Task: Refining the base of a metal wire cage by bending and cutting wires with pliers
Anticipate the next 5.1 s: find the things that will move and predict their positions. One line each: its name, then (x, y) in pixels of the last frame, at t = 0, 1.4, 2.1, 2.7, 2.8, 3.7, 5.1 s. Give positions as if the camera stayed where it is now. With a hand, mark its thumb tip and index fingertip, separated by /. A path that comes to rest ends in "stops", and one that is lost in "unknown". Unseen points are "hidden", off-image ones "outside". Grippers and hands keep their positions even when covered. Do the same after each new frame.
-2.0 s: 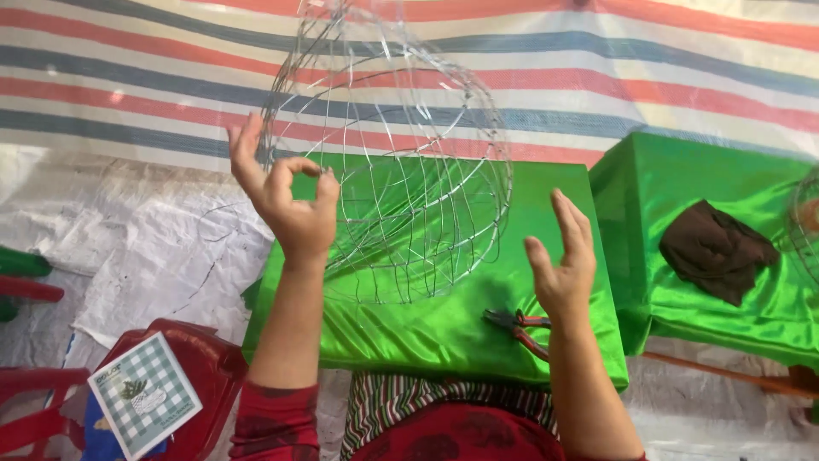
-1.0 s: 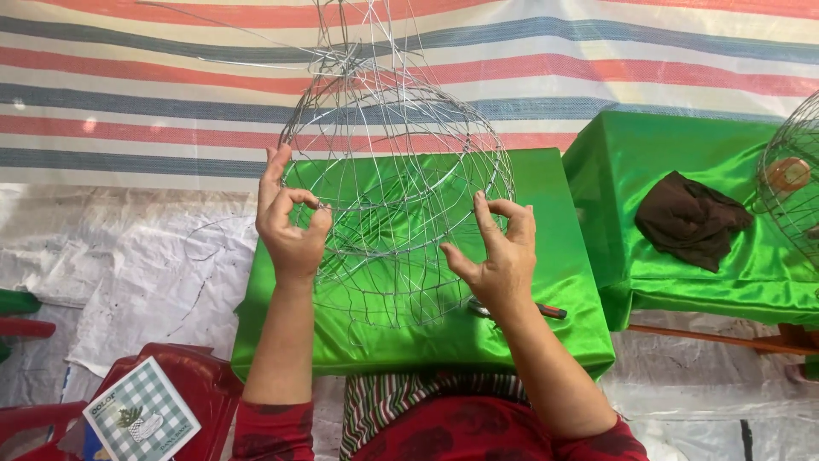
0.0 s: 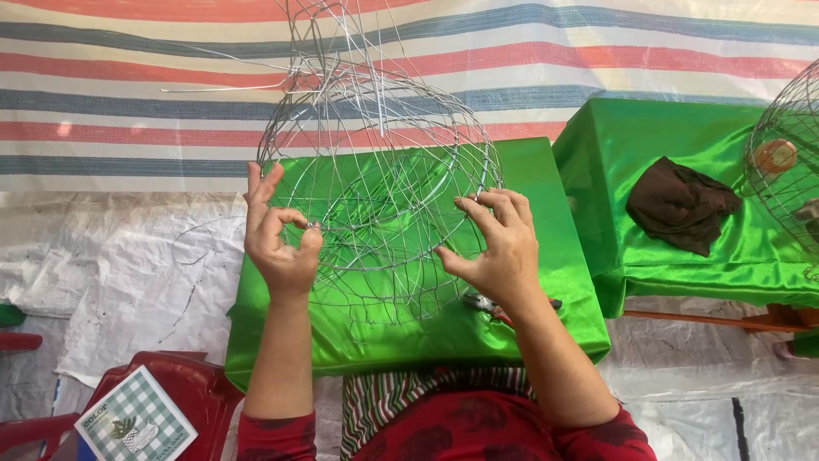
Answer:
silver wire cage with loose wire ends: (380, 192) (381, 195) (378, 199) (378, 200) (379, 201) (388, 205) (393, 204)
left hand: (312, 226)/(307, 232) (321, 234)/(317, 240) (318, 243)/(313, 251) (320, 245)/(311, 239) (347, 259)/(318, 242) (416, 254)/(395, 265) (439, 255)/(392, 268)
right hand: (439, 245)/(458, 203) (444, 264)/(473, 204) (436, 235)/(451, 178) (435, 239)/(452, 179) (432, 240)/(453, 176) (431, 247)/(450, 181) (449, 181)/(446, 197)

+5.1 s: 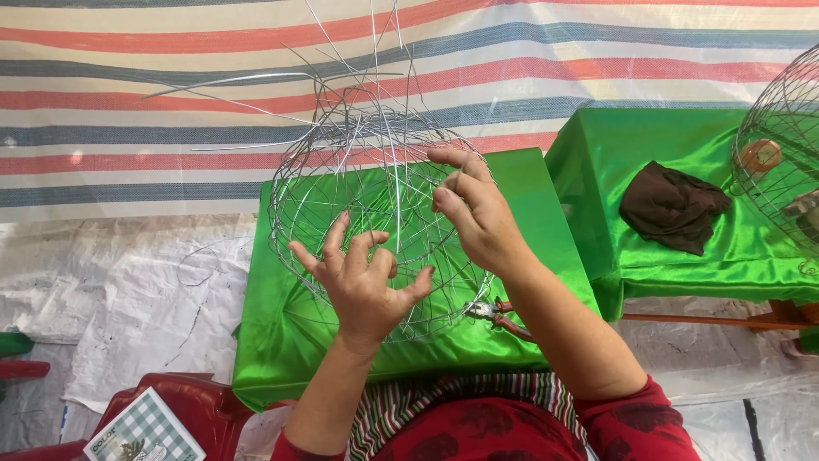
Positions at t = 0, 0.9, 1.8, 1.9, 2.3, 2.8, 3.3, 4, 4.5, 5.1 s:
left hand: (432, 264)/(389, 280) (417, 270)/(386, 275) (402, 272)/(383, 291) (403, 274)/(383, 292) (403, 276)/(379, 297) (406, 276)/(374, 298) (409, 281)/(375, 303) (409, 281)/(374, 302) (413, 285)/(380, 295) (415, 281)/(378, 291)
right hand: (438, 194)/(436, 209) (424, 258)/(416, 218) (425, 263)/(425, 253) (426, 263)/(425, 255) (430, 261)/(427, 262) (422, 263)/(418, 241) (433, 258)/(422, 256) (431, 264)/(431, 251) (427, 282)/(422, 247) (415, 280)/(424, 249)

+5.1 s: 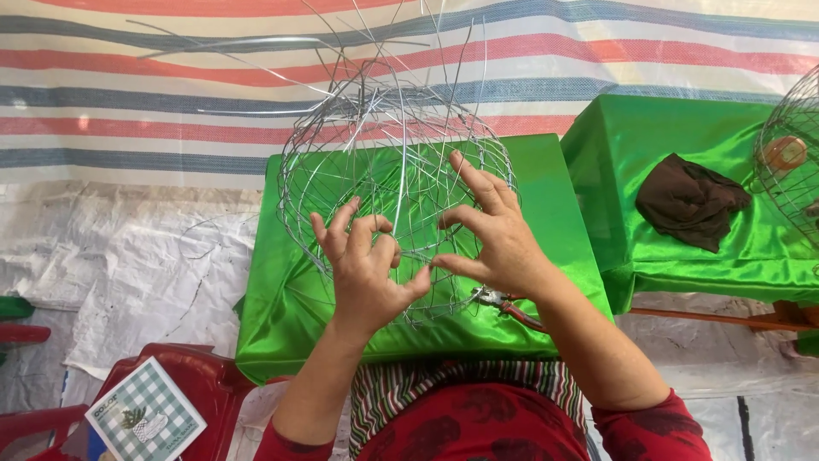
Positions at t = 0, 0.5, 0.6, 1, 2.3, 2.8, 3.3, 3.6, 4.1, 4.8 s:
silver wire cage with loose wire ends: (397, 199) (399, 195) (399, 192) (397, 191) (389, 178) (388, 174) (391, 173) (392, 172) (388, 171) (381, 169)
left hand: (430, 263)/(392, 271) (432, 247)/(405, 228) (422, 244)/(400, 225) (409, 238)/(397, 218) (422, 252)/(388, 259) (413, 236)/(379, 245) (427, 246)/(388, 254) (423, 249)/(389, 258) (407, 232)/(379, 240) (384, 230)/(360, 240)
right hand: (431, 262)/(442, 230) (452, 233)/(448, 215) (449, 237)/(451, 220) (465, 225)/(453, 196) (445, 232)/(455, 194) (430, 237)/(462, 178) (424, 246)/(468, 175) (423, 242)/(468, 175) (431, 253)/(479, 167) (450, 220)/(442, 208)

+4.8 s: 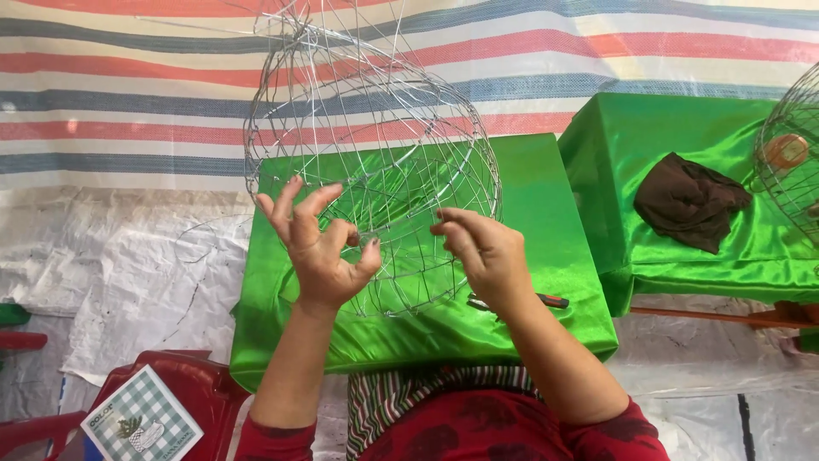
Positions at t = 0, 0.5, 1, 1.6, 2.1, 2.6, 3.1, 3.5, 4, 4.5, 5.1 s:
silver wire cage with loose wire ends: (372, 177) (375, 182) (374, 181) (379, 184) (380, 184) (385, 202) (387, 208) (385, 207) (382, 211) (387, 205) (389, 204)
left hand: (377, 240)/(352, 250) (384, 243)/(348, 261) (396, 243)/(360, 262) (411, 256)/(371, 276) (414, 261)/(374, 282) (413, 274)/(384, 250) (417, 264)/(385, 272) (414, 266)/(381, 280) (433, 263)/(396, 239) (421, 248)/(409, 264) (402, 264)/(391, 257)
right hand: (444, 228)/(436, 216) (431, 234)/(432, 237) (412, 244)/(480, 160) (437, 250)/(470, 162) (442, 251)/(470, 169) (446, 262)/(456, 159) (449, 255)/(457, 174) (451, 255)/(454, 178) (440, 261)/(457, 176) (443, 253)/(463, 170) (454, 248)/(471, 166)

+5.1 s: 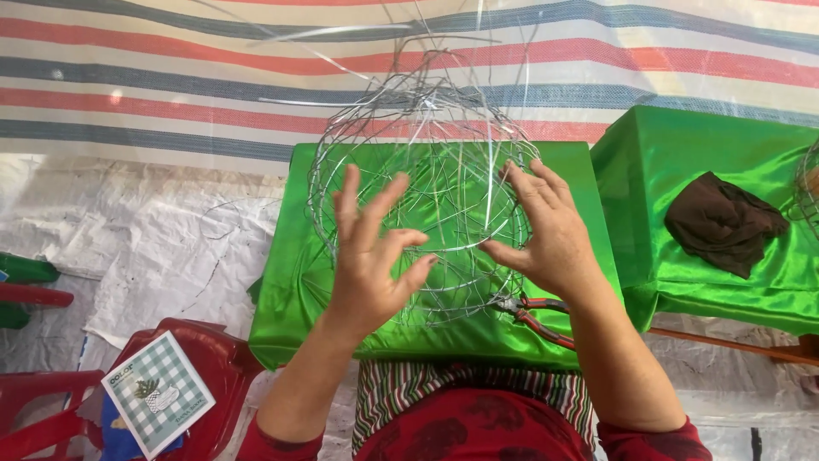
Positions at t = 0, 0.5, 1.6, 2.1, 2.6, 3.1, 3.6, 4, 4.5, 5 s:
silver wire cage with loose wire ends: (422, 195) (423, 197) (421, 196) (423, 198) (419, 199) (415, 203) (410, 187) stops
left hand: (433, 253)/(423, 245) (458, 269)/(402, 222) (467, 249)/(461, 245) (458, 244)/(453, 253) (480, 243)/(453, 234) (461, 251)/(447, 259) (433, 225)/(403, 234) (433, 231)/(399, 239) (441, 230)/(404, 238) (440, 231)/(407, 240)
right hand: (482, 244)/(509, 164) (478, 244)/(508, 163) (474, 245)/(499, 168) (480, 246)/(494, 168) (475, 252)/(491, 170) (474, 254)/(482, 181) (482, 235)/(527, 168) (429, 249)/(451, 194) (456, 227)/(455, 195) (463, 216)/(453, 195)

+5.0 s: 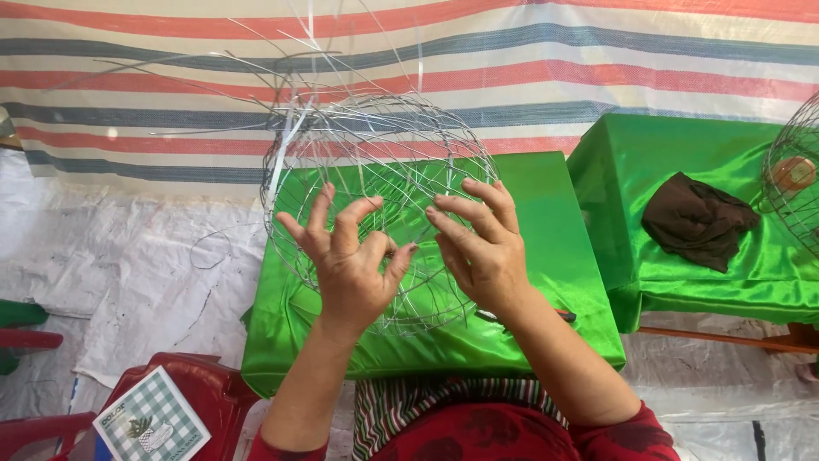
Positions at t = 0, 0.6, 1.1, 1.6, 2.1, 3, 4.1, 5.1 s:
silver wire cage with loose wire ends: (380, 205) (387, 203) (369, 173) (360, 174) (355, 174) (345, 167) (346, 166) (411, 192)
left hand: (416, 248)/(387, 259) (426, 225)/(394, 244) (350, 150)/(322, 171) (329, 157)/(299, 181) (312, 153)/(290, 176) (293, 132)/(271, 161) (303, 137)/(279, 163) (232, 166)/(232, 151)
right hand: (438, 232)/(426, 212) (452, 240)/(456, 185) (466, 253)/(485, 206) (439, 241)/(465, 188) (436, 232)/(455, 205) (431, 260)/(423, 261) (439, 255)/(434, 260) (542, 232)/(552, 173)

